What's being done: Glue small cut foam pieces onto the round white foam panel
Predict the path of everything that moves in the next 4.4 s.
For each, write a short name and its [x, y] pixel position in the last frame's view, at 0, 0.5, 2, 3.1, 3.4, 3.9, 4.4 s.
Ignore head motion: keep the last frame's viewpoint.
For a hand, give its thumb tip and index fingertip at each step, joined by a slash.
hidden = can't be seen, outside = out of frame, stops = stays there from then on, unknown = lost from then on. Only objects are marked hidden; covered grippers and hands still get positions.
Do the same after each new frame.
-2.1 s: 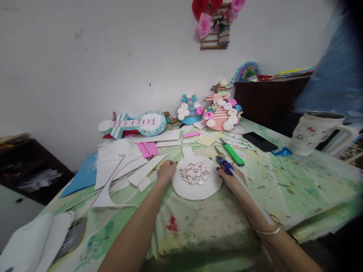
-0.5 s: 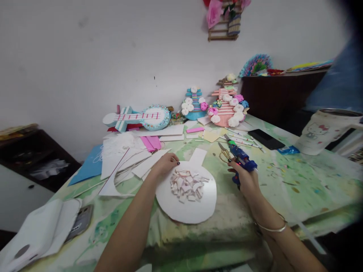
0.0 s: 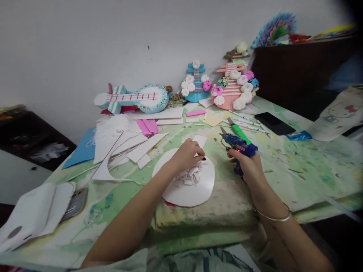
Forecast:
left hand: [204, 158]/[207, 160] [205, 155]/[208, 156] [195, 145]/[197, 145] [193, 166]/[196, 171] [194, 162]/[198, 167] [191, 161]/[201, 166] [193, 164]/[200, 169]
right hand: [228, 150]/[230, 151] [225, 152]/[227, 153] [224, 157]/[227, 159] [229, 154]/[231, 157] stops

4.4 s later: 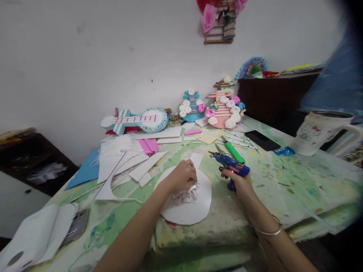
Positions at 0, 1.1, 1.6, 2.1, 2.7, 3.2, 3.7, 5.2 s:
blue hot glue gun: [231, 165] [232, 165] [277, 166] [313, 169] [339, 193] stops
small cut foam piece: hidden hidden hidden hidden hidden hidden [144, 179] [180, 173]
left hand: [191, 181]/[198, 185] [193, 179]/[199, 166] [176, 155]/[174, 154] [169, 161]/[168, 168] [158, 175]/[162, 175] [155, 176]/[160, 174] [138, 183]/[147, 175] [173, 177]/[177, 176]
right hand: [222, 169]/[224, 173] [222, 169]/[224, 173] [261, 174]/[271, 172] [301, 173]/[307, 173] [211, 209]/[207, 192] [232, 200]/[225, 187] [226, 200]/[219, 196] [193, 172]/[186, 173]

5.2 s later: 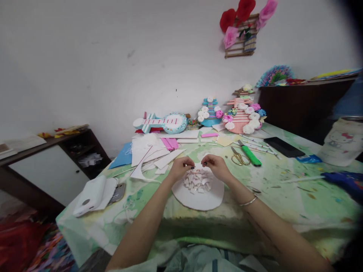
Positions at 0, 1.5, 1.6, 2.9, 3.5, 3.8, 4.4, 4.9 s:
long white foam strip: [168, 159] [168, 159] [168, 159] [169, 155] [177, 155] [183, 157] [186, 156] [186, 156]
left hand: [192, 168]/[195, 167] [198, 171]/[195, 164] [193, 165]/[190, 161] [164, 160]/[162, 162] [170, 158]/[173, 164] [170, 157]/[171, 159] [178, 149]/[178, 148] [172, 146]/[172, 147]
right hand: [209, 165]/[203, 165] [200, 172]/[197, 172] [201, 171]/[197, 171] [203, 166]/[199, 167] [211, 168]/[204, 171] [211, 168]/[203, 169] [210, 170]/[203, 171] [210, 171]/[201, 172]

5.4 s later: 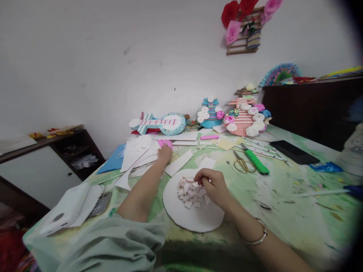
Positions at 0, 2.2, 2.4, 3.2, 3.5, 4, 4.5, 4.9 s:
blue hot glue gun: [356, 192] hidden [303, 164] [231, 159] [220, 165] [219, 168] stops
left hand: [173, 151]/[171, 150] [178, 182]/[177, 187] [185, 171]/[184, 176] [188, 181]/[188, 178] [186, 180]/[187, 179] [192, 174]/[188, 171] [194, 176]/[191, 173] [195, 178]/[195, 176]

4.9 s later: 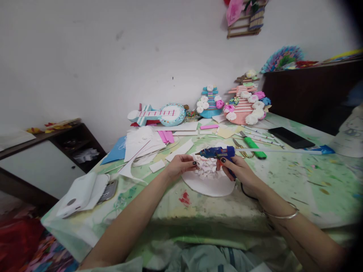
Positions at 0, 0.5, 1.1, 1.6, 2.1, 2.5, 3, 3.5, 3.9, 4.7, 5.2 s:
small cut foam piece: [195, 158] [194, 158] [193, 158] [192, 158] [190, 168] hidden hidden hidden hidden hidden hidden
left hand: [197, 163]/[197, 162] [197, 163]/[197, 161] [194, 159]/[193, 159] [192, 158]/[191, 156] [192, 167]/[190, 169] [189, 160]/[188, 163] [186, 161]/[184, 160] [191, 159]/[191, 161] [191, 161]/[191, 162] [187, 158]/[187, 162] [187, 159]/[188, 158]

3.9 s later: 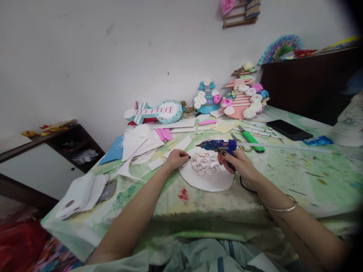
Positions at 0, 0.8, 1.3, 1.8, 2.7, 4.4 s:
blue hot glue gun: [220, 147] [220, 147] [219, 147] [222, 143] [194, 145] [234, 137]
left hand: [189, 158]/[189, 159] [185, 155]/[185, 159] [185, 156]/[186, 155] [188, 155]/[187, 157] [191, 156]/[192, 157] [188, 163]/[189, 166]
right hand: [221, 152]/[222, 162] [221, 152]/[221, 161] [221, 153]/[221, 161] [215, 156]/[217, 155] [195, 157]/[193, 155] [222, 145]/[226, 147]

